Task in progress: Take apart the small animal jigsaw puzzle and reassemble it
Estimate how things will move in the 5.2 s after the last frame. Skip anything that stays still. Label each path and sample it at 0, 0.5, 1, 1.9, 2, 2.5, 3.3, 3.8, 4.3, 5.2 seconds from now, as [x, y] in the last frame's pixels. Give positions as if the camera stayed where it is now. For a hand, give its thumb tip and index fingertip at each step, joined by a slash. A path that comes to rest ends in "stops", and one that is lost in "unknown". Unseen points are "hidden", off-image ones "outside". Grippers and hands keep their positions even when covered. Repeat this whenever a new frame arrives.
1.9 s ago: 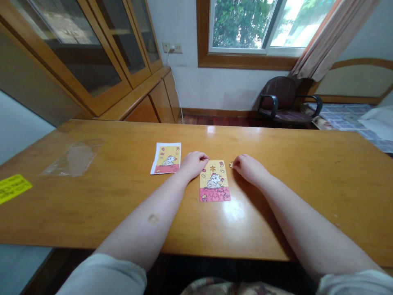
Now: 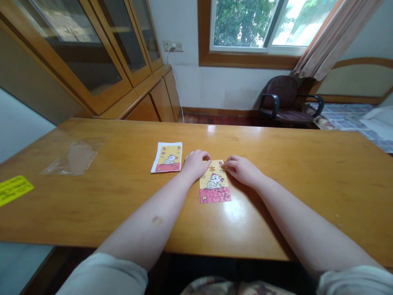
yellow and pink cat jigsaw puzzle: [214, 181] [214, 181] [214, 181] [214, 181] [214, 181] [214, 181] [214, 182] [214, 181] [215, 182] [219, 163]
small yellow jigsaw piece: [222, 166] [214, 168] [212, 169] hidden hidden hidden hidden hidden hidden hidden
left hand: [210, 161]/[210, 161] [209, 161]/[209, 162] [208, 161]/[209, 161] [210, 162]/[209, 161] [210, 162]/[209, 161] [207, 160]/[209, 161] [211, 164]/[211, 162] [212, 165]/[213, 165] [212, 162]/[213, 162] [217, 170]/[214, 156]
right hand: [226, 168]/[222, 169] [216, 172]/[214, 171] [215, 178]/[212, 173] [215, 180]/[211, 171] [214, 181]/[211, 172] [216, 175]/[215, 170] [223, 168]/[221, 168] [219, 171]/[220, 168] [215, 178]/[216, 164] [219, 168]/[222, 153]

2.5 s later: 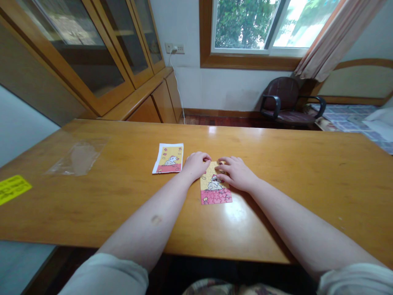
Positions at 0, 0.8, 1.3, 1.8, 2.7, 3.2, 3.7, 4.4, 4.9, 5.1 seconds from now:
yellow and pink cat jigsaw puzzle: [215, 183] [215, 183] [215, 183] [215, 183] [220, 165] stops
left hand: [208, 161]/[210, 162] [212, 165]/[212, 163] [213, 166]/[214, 167] [213, 163]/[214, 164] [218, 172]/[215, 157] [217, 168]/[217, 153] [204, 184]/[194, 162] [207, 186]/[198, 165] stops
right hand: [217, 176]/[216, 171] [224, 169]/[222, 169] [220, 172]/[221, 170] [216, 180]/[217, 165] [220, 169]/[223, 154] [225, 170]/[229, 149] [228, 188]/[237, 162] [229, 189]/[236, 164] unknown

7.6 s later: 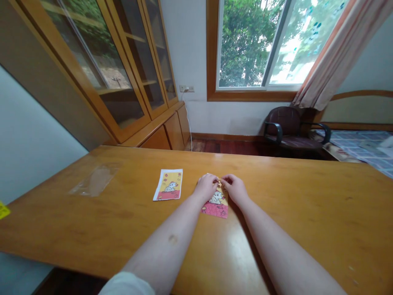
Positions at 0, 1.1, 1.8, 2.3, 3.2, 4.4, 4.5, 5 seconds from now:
left hand: [217, 183]/[218, 183] [216, 184]/[216, 179] [217, 179]/[219, 175] [218, 179]/[220, 177] [217, 181]/[220, 181] [203, 173]/[208, 171] [200, 172]/[205, 168] [220, 186]/[219, 180]

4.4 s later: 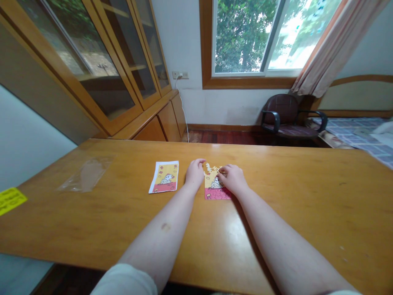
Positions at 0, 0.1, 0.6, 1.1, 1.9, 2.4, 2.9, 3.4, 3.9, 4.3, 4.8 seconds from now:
left hand: [200, 164]/[205, 162] [196, 163]/[201, 159] [217, 176]/[216, 171] [216, 176]/[215, 173] [212, 166]/[214, 167] [211, 167]/[214, 168] [201, 162]/[206, 160] [210, 166]/[213, 164] [215, 168]/[217, 167] [214, 168]/[216, 167] [212, 164]/[213, 163]
right hand: [219, 174]/[220, 174] [219, 174]/[220, 173] [221, 173]/[220, 171] [220, 170]/[220, 169] [221, 169]/[219, 167] [222, 171]/[220, 170] [210, 183]/[207, 179] [220, 170]/[214, 169] [223, 165]/[223, 164] [221, 168]/[219, 167] [218, 170]/[218, 168]

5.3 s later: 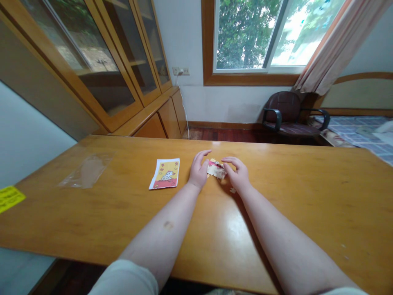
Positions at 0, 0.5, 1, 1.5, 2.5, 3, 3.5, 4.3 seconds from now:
yellow and pink cat jigsaw puzzle: [216, 170] [216, 173] [219, 176] [218, 173] [217, 179] [221, 181] stops
left hand: [207, 160]/[210, 151] [215, 173]/[216, 164] [210, 161]/[214, 156] [215, 170]/[217, 169] [212, 170]/[216, 164] [216, 169]/[218, 168] [215, 164]/[217, 164] [213, 169]/[216, 169]
right hand: [225, 163]/[221, 163] [219, 174]/[217, 166] [224, 163]/[222, 160] [216, 175]/[217, 171] [216, 176]/[215, 169] [220, 169]/[218, 166] [220, 164]/[222, 162] [224, 166]/[222, 166]

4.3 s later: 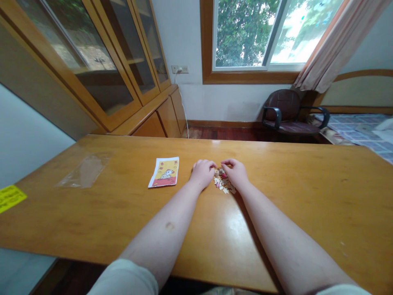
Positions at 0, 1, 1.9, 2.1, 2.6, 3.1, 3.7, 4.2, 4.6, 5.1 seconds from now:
yellow and pink cat jigsaw puzzle: [222, 179] [212, 177] [216, 179] [214, 183] [210, 179] [216, 180] [226, 181] [225, 179] [222, 180] [216, 177]
left hand: [212, 168]/[216, 168] [207, 160]/[212, 158] [218, 167]/[218, 162] [212, 160]/[218, 160] [195, 156]/[204, 157] [197, 154]/[205, 157] [227, 176]/[226, 165] [220, 176]/[225, 176] [212, 162]/[217, 157] [214, 184]/[203, 164]
right hand: [223, 165]/[221, 165] [211, 186]/[211, 181] [212, 178]/[214, 164] [212, 173]/[209, 166] [206, 187]/[208, 180] [217, 165]/[220, 169] [245, 151]/[233, 154] [237, 152]/[229, 158] [235, 152]/[232, 150] [219, 193]/[222, 167]

